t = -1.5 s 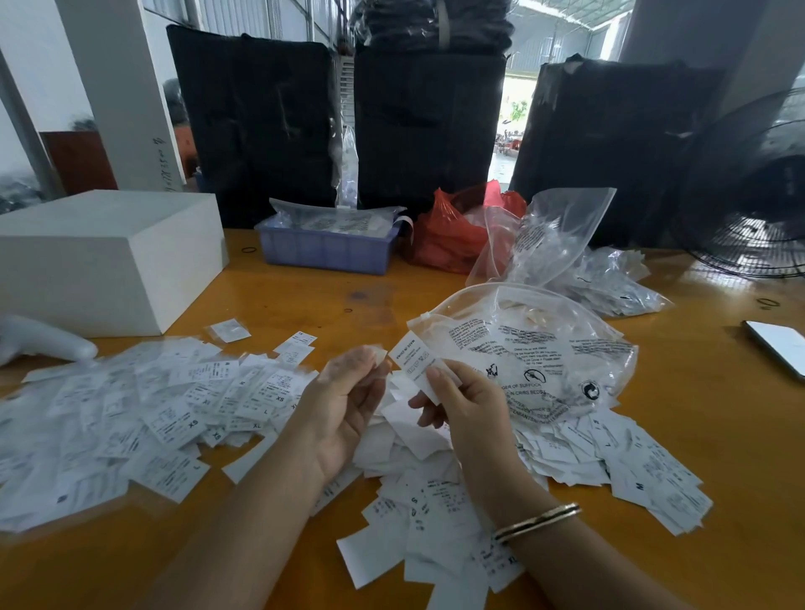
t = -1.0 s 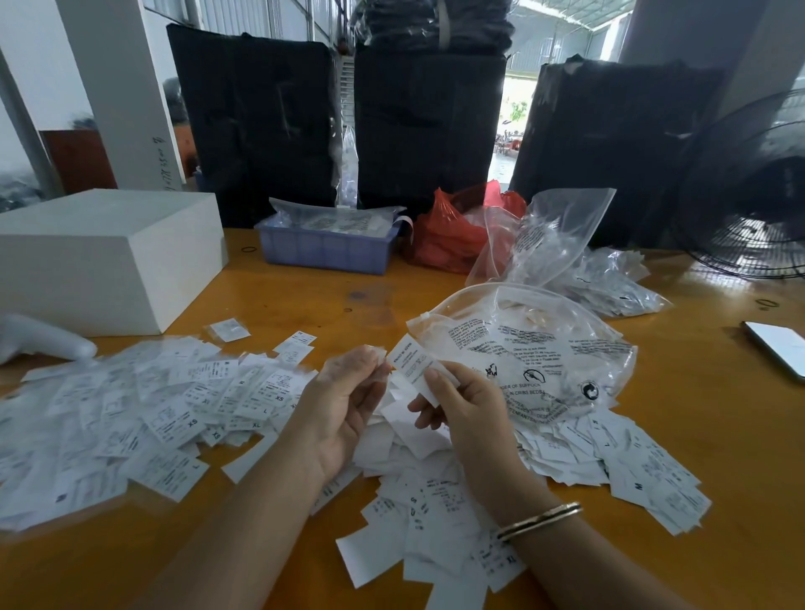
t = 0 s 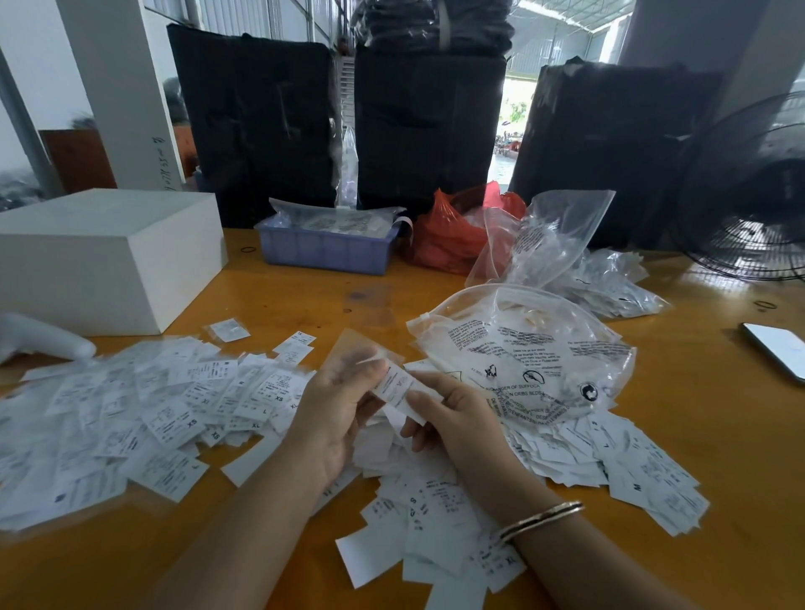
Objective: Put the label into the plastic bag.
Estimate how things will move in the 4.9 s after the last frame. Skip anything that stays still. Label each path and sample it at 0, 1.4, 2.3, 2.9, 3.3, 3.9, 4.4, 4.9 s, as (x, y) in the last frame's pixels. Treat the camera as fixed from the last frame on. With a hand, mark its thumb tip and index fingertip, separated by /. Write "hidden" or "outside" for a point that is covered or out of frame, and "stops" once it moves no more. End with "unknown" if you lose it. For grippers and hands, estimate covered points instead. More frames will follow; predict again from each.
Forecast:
white XL size label: (400, 387) (393, 370) (332, 376) (289, 380) stops
small clear plastic bag: (364, 360) (393, 366) (332, 374) (289, 379) stops
small clear plastic bag: hidden hidden hidden hidden (497, 321) (385, 362) (374, 372) (370, 371)
left hand: (386, 362)/(381, 350) (404, 382)/(397, 362) (352, 372)/(364, 356) (414, 410)/(425, 409) (402, 380)/(413, 375) (381, 366)/(384, 369) (372, 370)/(368, 344) (374, 372)/(370, 343)
right hand: (406, 390)/(392, 376) (425, 378)/(427, 375) (519, 351)/(509, 357) (513, 340)/(518, 348) (489, 304)/(493, 311) (394, 431)/(394, 400) (403, 425)/(401, 426) (417, 416)/(413, 419)

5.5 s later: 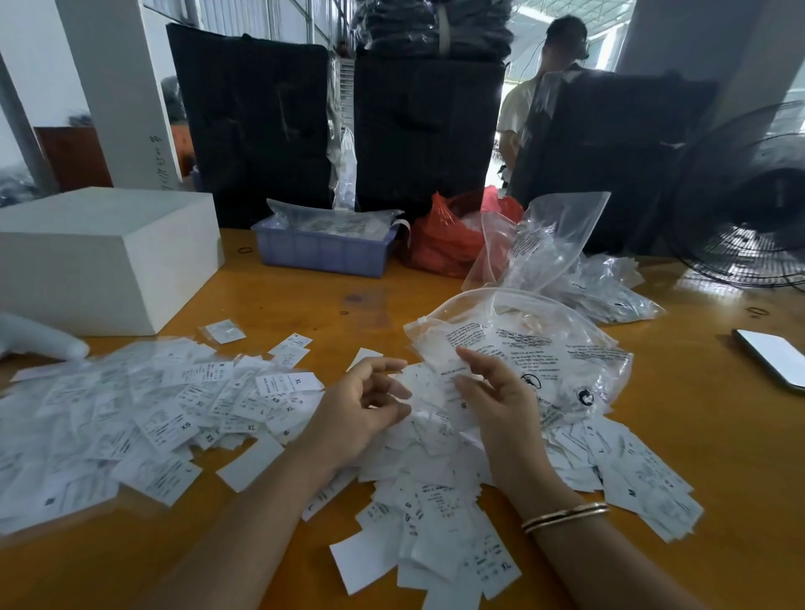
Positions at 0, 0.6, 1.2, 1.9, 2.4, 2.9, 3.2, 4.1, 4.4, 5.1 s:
white S size label: (458, 392) (442, 392) (443, 385) (436, 398) (445, 394) (445, 388) (440, 400) (430, 426) (434, 394) (442, 405)
small clear plastic bag: (415, 385) (420, 388) (422, 385) (417, 395) (412, 393) (415, 403) (411, 405) (405, 415) (405, 398) (401, 406)
left hand: (410, 403)/(407, 363) (420, 412)/(431, 375) (418, 409)/(431, 376) (422, 403)/(424, 387) (402, 381)/(403, 378) (412, 398)/(420, 388) (415, 400)/(420, 391) (420, 407)/(422, 391) (405, 387)/(404, 370) (413, 398)/(410, 383)
right hand: (452, 375)/(455, 345) (442, 383)/(432, 365) (447, 371)/(440, 353) (430, 387)/(421, 369) (432, 401)/(436, 369) (448, 379)/(439, 383) (440, 391)/(427, 383) (428, 420)/(417, 369) (445, 396)/(442, 372) (453, 397)/(448, 395)

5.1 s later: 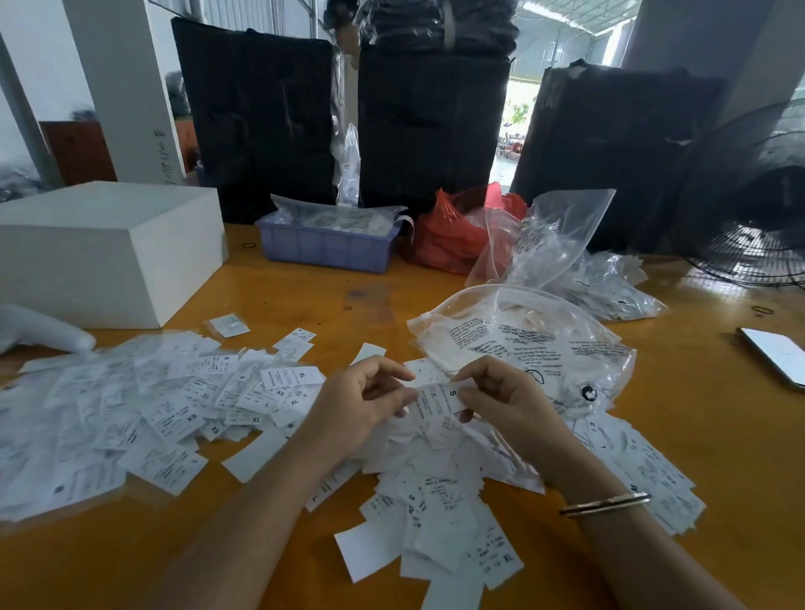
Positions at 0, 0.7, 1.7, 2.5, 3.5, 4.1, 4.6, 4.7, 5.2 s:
white S size label: (445, 399) (451, 394) (458, 389) (448, 400) (460, 391) (459, 391) (436, 396) (429, 396) (411, 400)
left hand: (416, 392)/(414, 377) (417, 379)/(412, 381) (414, 373)/(415, 370) (419, 381)/(417, 375) (414, 379)/(419, 377) (411, 376)/(418, 367) (422, 385)/(424, 368) (420, 380)/(421, 363) (412, 374)/(410, 358)
right hand: (456, 392)/(452, 389) (466, 389)/(460, 386) (469, 379)/(457, 381) (462, 389)/(444, 391) (446, 397)/(450, 401) (445, 394)/(432, 385) (431, 393)/(420, 370) (436, 378)/(430, 345) (411, 390)/(441, 329)

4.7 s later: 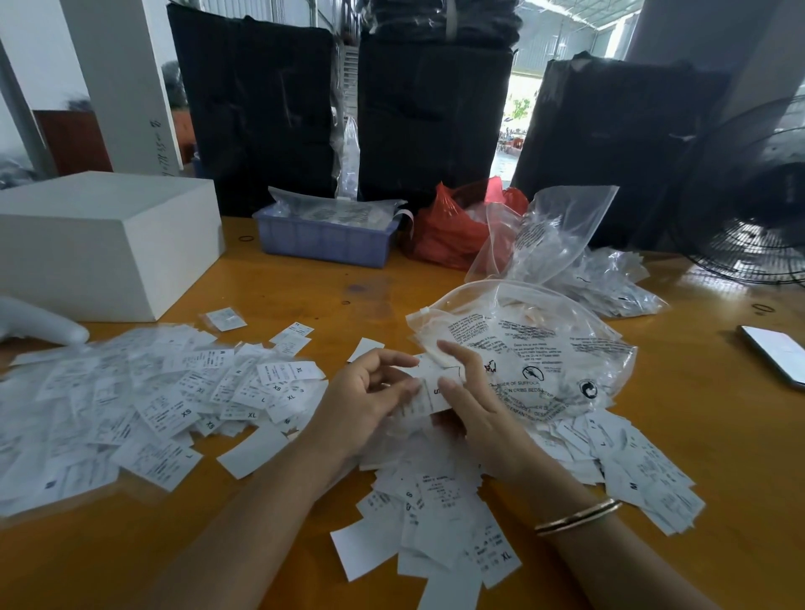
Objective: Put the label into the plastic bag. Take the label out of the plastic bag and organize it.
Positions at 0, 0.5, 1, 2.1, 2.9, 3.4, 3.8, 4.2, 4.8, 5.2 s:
white S size label: (428, 392) (409, 396) (414, 397) (296, 378) stops
small clear plastic bag: (413, 397) (407, 397) (412, 397) (296, 378) stops
white printed label: hidden hidden hidden hidden hidden hidden (418, 374) (422, 370) (446, 353) (441, 359)
small clear plastic bag: hidden hidden hidden hidden (402, 356) (341, 349) (339, 340) (362, 347) (404, 388) (404, 386)
left hand: (418, 376)/(420, 359) (411, 370)/(409, 354) (410, 378)/(415, 366) (393, 389)/(407, 373) (399, 376)/(405, 366) (342, 330)/(346, 354) (356, 348)/(346, 331) (365, 341)/(374, 346) (418, 390)/(405, 394) (420, 392)/(408, 395)
right hand: (435, 374)/(430, 341) (409, 386)/(441, 324) (439, 380)/(425, 347) (534, 349)/(521, 341) (408, 360)/(406, 331) (374, 408)/(359, 401) (426, 370)/(417, 361) (425, 367)/(427, 368) (445, 354)/(443, 345) (441, 360)/(438, 350)

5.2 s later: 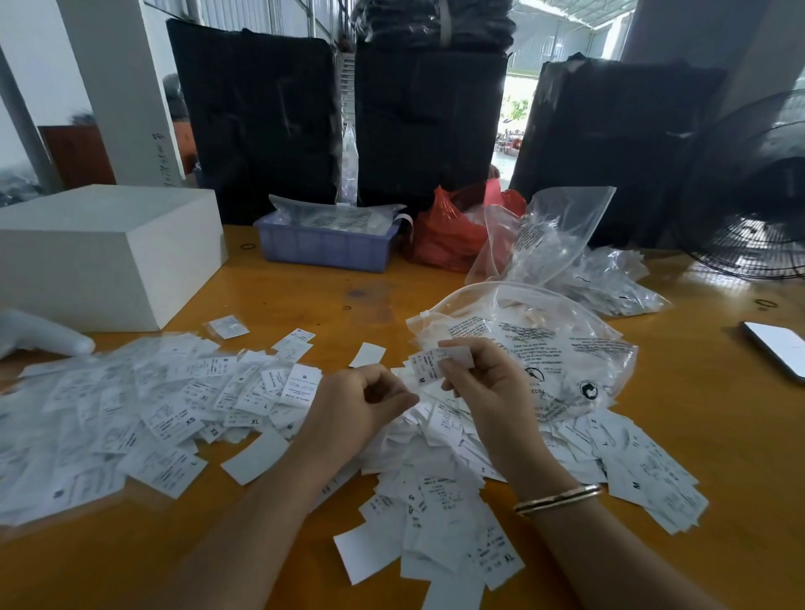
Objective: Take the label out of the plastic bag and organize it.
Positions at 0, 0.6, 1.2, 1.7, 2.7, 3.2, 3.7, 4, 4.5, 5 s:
white printed label: (440, 362) (446, 358) (428, 380) (390, 379) hidden hidden hidden hidden (271, 385) (271, 385)
small clear plastic bag: (405, 390) (406, 392) (405, 387) (390, 379) hidden hidden hidden hidden (271, 385) (271, 385)
white printed label: hidden hidden hidden hidden hidden hidden (423, 393) (428, 379) (474, 358) (395, 390)
small clear plastic bag: hidden hidden hidden hidden (496, 325) (366, 350) (367, 345) (355, 359) (378, 358) (378, 384)
left hand: (420, 395)/(409, 398) (420, 396)/(409, 400) (421, 389)/(418, 384) (408, 373)/(406, 374) (376, 366)/(380, 351) (362, 348)/(368, 350) (365, 351)/(369, 355) (358, 354)/(356, 352) (383, 358)/(374, 368) (398, 387)/(392, 381)
right hand: (440, 363)/(437, 353) (448, 359)/(445, 349) (433, 380)/(418, 364) (413, 381)/(406, 378) (498, 314)/(494, 320) (397, 379)/(391, 376) (404, 384)/(402, 390) (439, 368)/(432, 376) (450, 359)/(452, 345) (391, 394)/(382, 421)

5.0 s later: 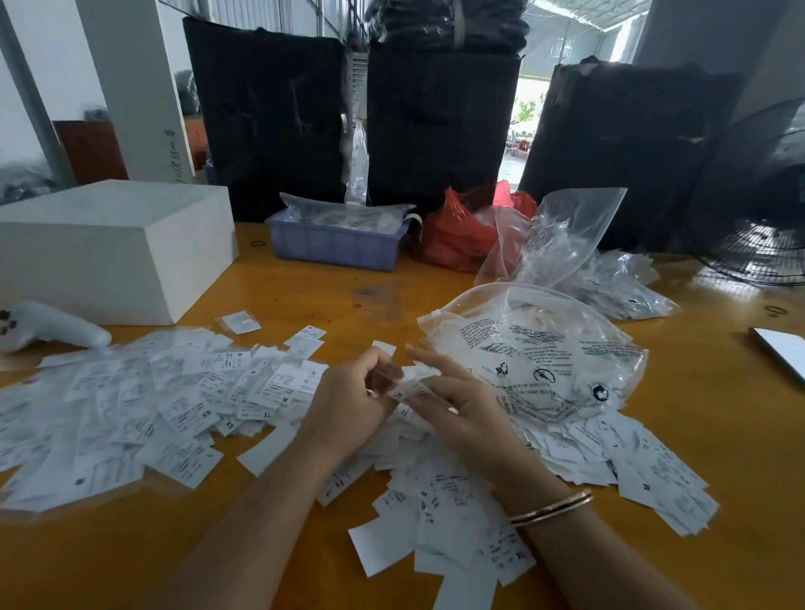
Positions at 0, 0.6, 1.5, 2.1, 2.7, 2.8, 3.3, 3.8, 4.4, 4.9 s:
white printed label: (409, 387) (456, 359) (417, 376) (417, 372) (429, 373) (429, 366) (381, 362) hidden hidden hidden
small clear plastic bag: (391, 381) (398, 374) (408, 376) (412, 373) (427, 373) (430, 363) (381, 362) hidden hidden hidden
left hand: (411, 385)/(405, 379) (410, 373)/(398, 374) (422, 382)/(410, 378) (421, 384)/(407, 378) (424, 377)/(416, 376) (420, 371)/(415, 369) (389, 354)/(389, 351) (294, 360)/(289, 338) (394, 377)/(402, 371) (400, 367)/(412, 363)
right hand: (404, 392)/(397, 417) (448, 361)/(458, 344) (434, 376)/(420, 371) (431, 367)/(416, 365) (426, 371)/(420, 330) (446, 360)/(447, 328) (433, 382)/(406, 352) (528, 356)/(538, 362) (530, 354)/(529, 352) (497, 326)/(492, 303)

